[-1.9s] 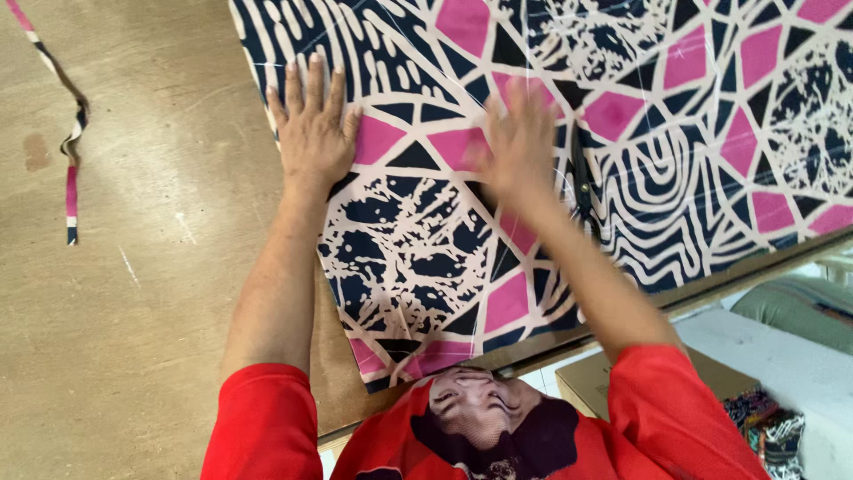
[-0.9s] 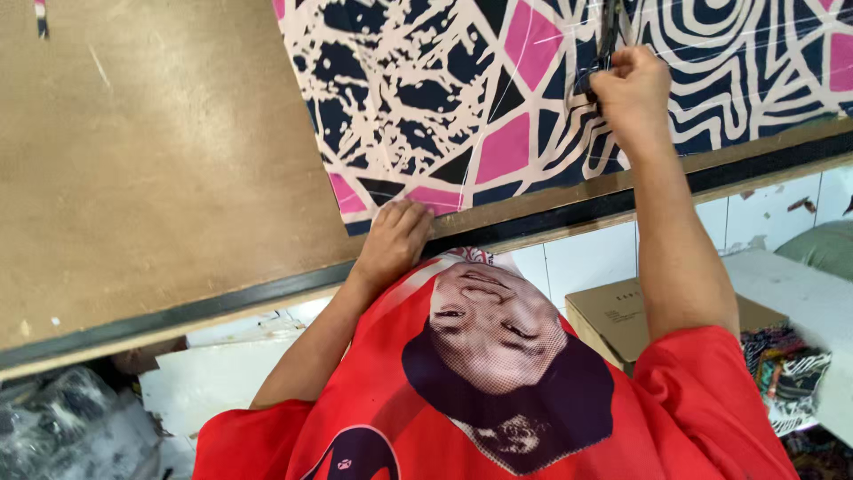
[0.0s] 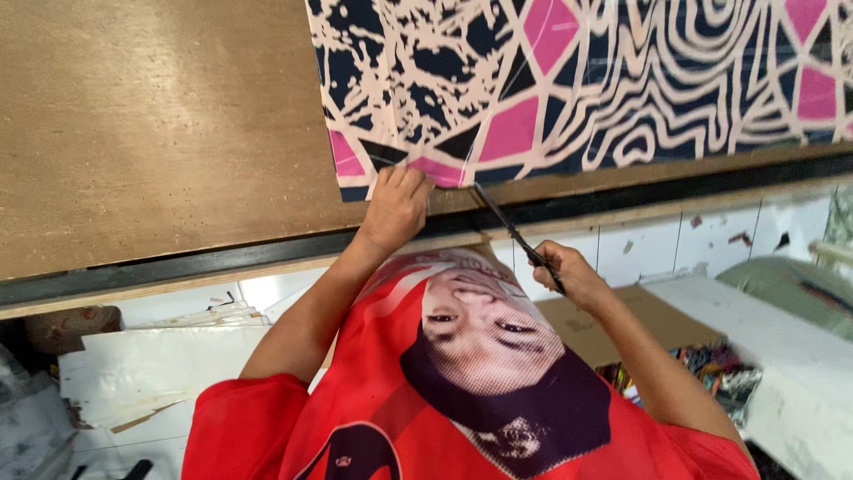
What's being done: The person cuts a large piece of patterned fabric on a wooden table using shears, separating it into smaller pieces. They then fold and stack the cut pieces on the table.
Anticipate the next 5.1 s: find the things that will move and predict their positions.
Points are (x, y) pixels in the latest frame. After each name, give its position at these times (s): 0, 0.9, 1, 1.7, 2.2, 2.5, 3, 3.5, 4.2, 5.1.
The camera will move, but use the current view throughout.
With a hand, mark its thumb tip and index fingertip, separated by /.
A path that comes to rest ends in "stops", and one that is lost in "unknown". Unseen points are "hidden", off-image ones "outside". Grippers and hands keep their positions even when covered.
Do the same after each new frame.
black tailor shears: (517, 236) (504, 195) (504, 195) (496, 189) (468, 178) (467, 179) (458, 175) (441, 174) (456, 154) (422, 124)
left hand: (426, 195)/(431, 179) (439, 193)/(430, 171) (438, 194)/(430, 172) (442, 194)/(437, 177) (447, 192)/(442, 180) (421, 175)/(403, 158) (406, 162)/(360, 145) (408, 165)/(361, 146) (411, 164)/(374, 149) (414, 167)/(378, 155)
right hand: (529, 271)/(534, 267) (532, 221)/(545, 214) (531, 223)/(545, 218) (518, 216)/(534, 206) (494, 198)/(512, 193) (493, 197)/(513, 195) (485, 195)/(504, 194) (470, 193)/(487, 194) (480, 171)/(504, 167) (462, 141)/(479, 117)

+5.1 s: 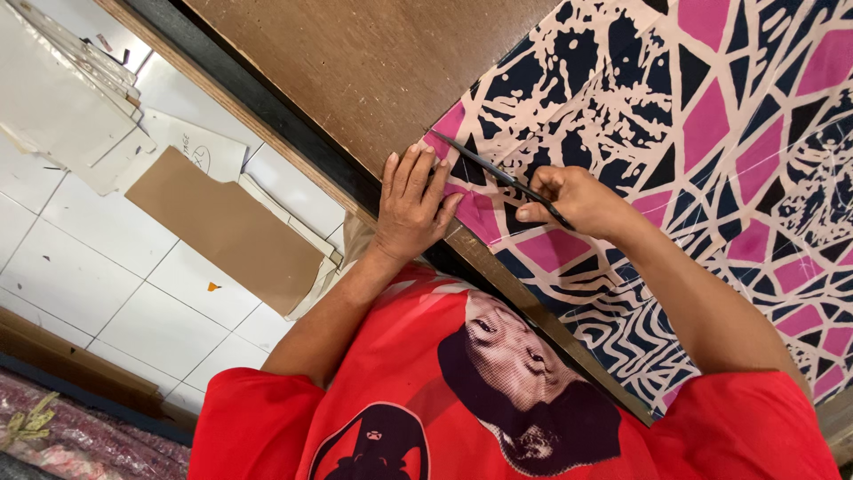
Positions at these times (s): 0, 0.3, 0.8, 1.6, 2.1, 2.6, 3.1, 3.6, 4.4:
black tailor shears: (509, 181) (505, 203) (543, 276) (523, 311) (531, 297) (520, 313) (481, 322) (509, 305) (519, 300)
small pink and navy fabric scrap: (450, 195) (449, 201) (365, 93) outside outside outside stops
left hand: (460, 196)/(447, 162) (437, 188)/(436, 177) (321, 49)/(313, 55) outside unknown
right hand: (517, 216)/(538, 210) (523, 240)/(538, 243) (539, 296)/(532, 301) (509, 329)/(505, 328) (514, 316)/(509, 324) (503, 331)/(497, 336) (471, 340)/(458, 345) (503, 319)/(484, 323) (511, 314)/(495, 323)

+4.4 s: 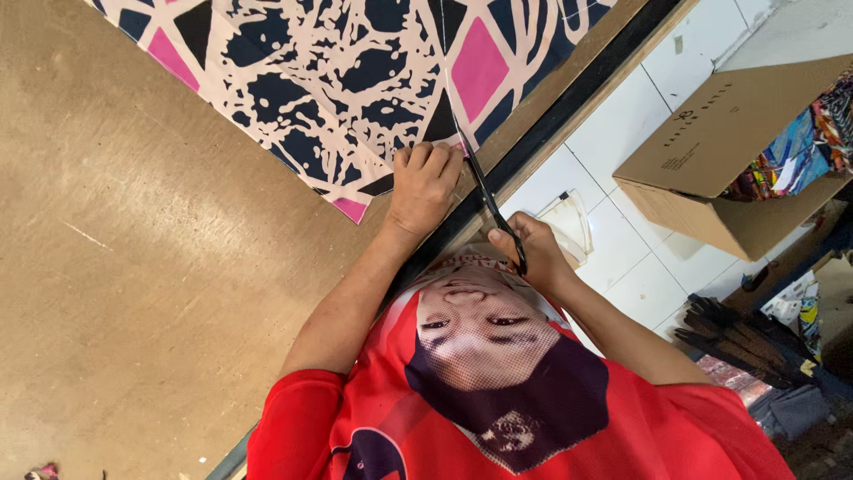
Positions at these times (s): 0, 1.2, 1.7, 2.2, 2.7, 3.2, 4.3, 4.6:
black tailor shears: (490, 204) (482, 193) (481, 177) (474, 156) (474, 125) (481, 110) (460, 69) (456, 56)
left hand: (454, 172)/(458, 149) (458, 181)/(468, 160) (434, 152)/(433, 121) (391, 92)/(339, 44) (417, 113)/(352, 51) (419, 123)/(364, 49) (384, 152)/(329, 88) (379, 158)/(326, 93)
right hand: (492, 232)/(505, 244) (485, 212)/(488, 236) (475, 196)/(479, 216) (472, 178)/(473, 204) (475, 149)/(474, 177) (483, 132)/(483, 162) (469, 100)/(485, 128) (462, 84)/(481, 110)

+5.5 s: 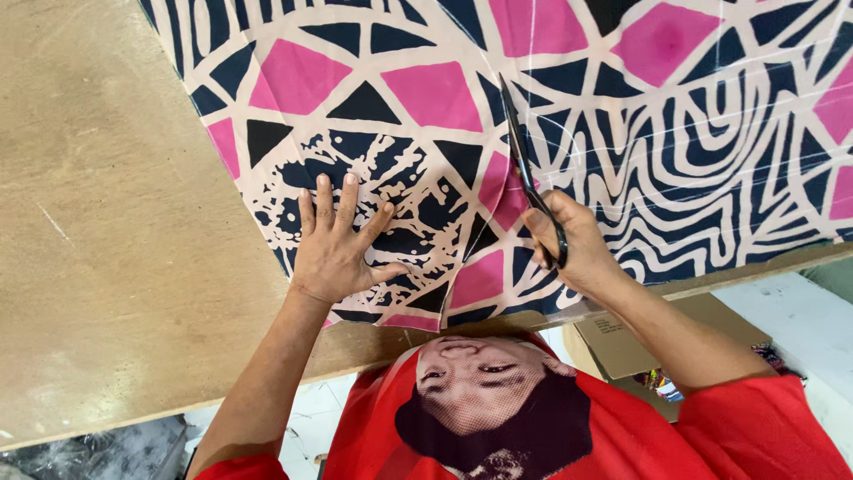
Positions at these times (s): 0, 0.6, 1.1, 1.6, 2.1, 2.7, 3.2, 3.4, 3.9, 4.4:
black tailor shears: (525, 180) (538, 148) (526, 103) (522, 65) (498, 34) (462, 14) (426, 7) outside outside outside
right hand: (533, 211)/(534, 226) (545, 178)/(553, 194) (536, 141)/(554, 159) (537, 100)/(563, 120) (510, 71)/(531, 92) (473, 51)/(503, 72) (425, 40)/(463, 63) (413, 28)/(455, 54) (389, 6)/(417, 39) outside/(404, 10)

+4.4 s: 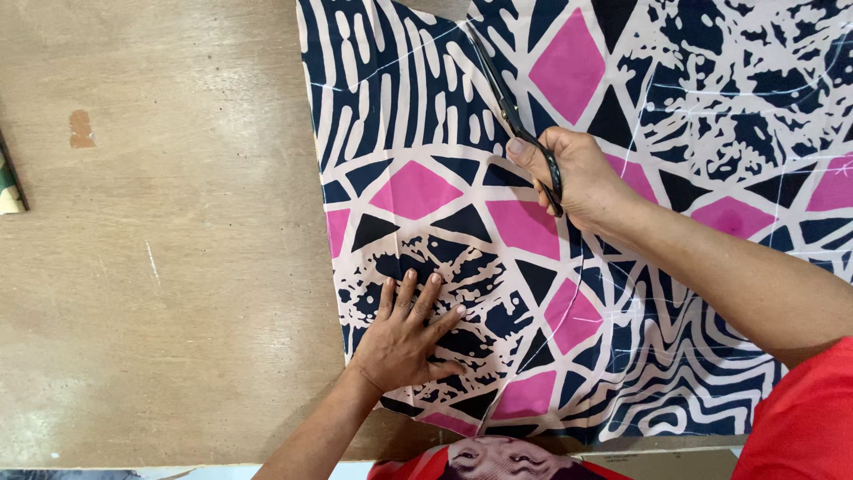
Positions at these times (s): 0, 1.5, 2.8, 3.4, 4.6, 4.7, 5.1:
black tailor shears: (514, 123) (613, 455) (531, 382) (532, 362) (507, 335) (507, 336) (494, 321)
pink and navy patterned fabric panel: (437, 247) (278, 282) (296, 330) (282, 333) stops
navy striped triangular fabric scrap: (360, 37) hidden (454, 238) (459, 229) stops
left hand: (464, 375)/(461, 311) (400, 333)/(390, 290) (444, 305)/(425, 257) (446, 307)/(432, 255) (444, 312)/(425, 256) (445, 312)/(423, 254) (444, 313)/(416, 251)
right hand: (513, 142)/(531, 170) outside (532, 416)/(548, 424) (523, 390)/(550, 385) (504, 362)/(525, 363) (504, 365)/(526, 366) (492, 350)/(512, 350)

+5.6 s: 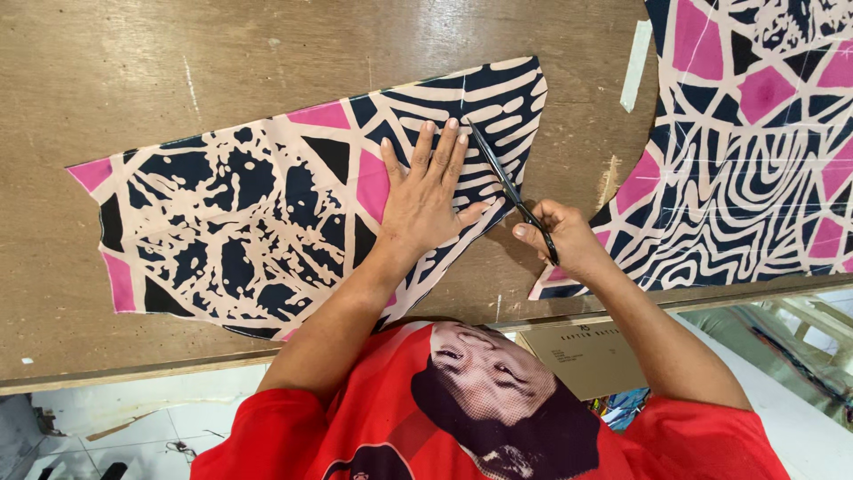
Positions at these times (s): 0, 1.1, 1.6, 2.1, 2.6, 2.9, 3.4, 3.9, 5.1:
black tailor shears: (516, 200) (510, 196) (482, 190) (474, 181) (473, 172) (509, 205) (577, 234) (542, 208) (533, 220)
pink and navy patterned fabric panel: (283, 213) (283, 213) (283, 213) (283, 213) (283, 213) (283, 213) (283, 213) (283, 213) (300, 139)
left hand: (487, 209)/(459, 135) (464, 155)/(456, 97) (459, 157)/(452, 100) (457, 158)/(449, 100) (458, 158)/(449, 100) (464, 162)/(450, 102) (473, 148)/(478, 133) unknown
right hand: (514, 229)/(529, 232) (505, 220)/(515, 225) (472, 218)/(482, 228) (468, 212)/(476, 222) (467, 201)/(477, 212) (496, 222)/(503, 227) (543, 255)/(579, 263) (526, 232)/(549, 226) (410, 167)/(444, 149)

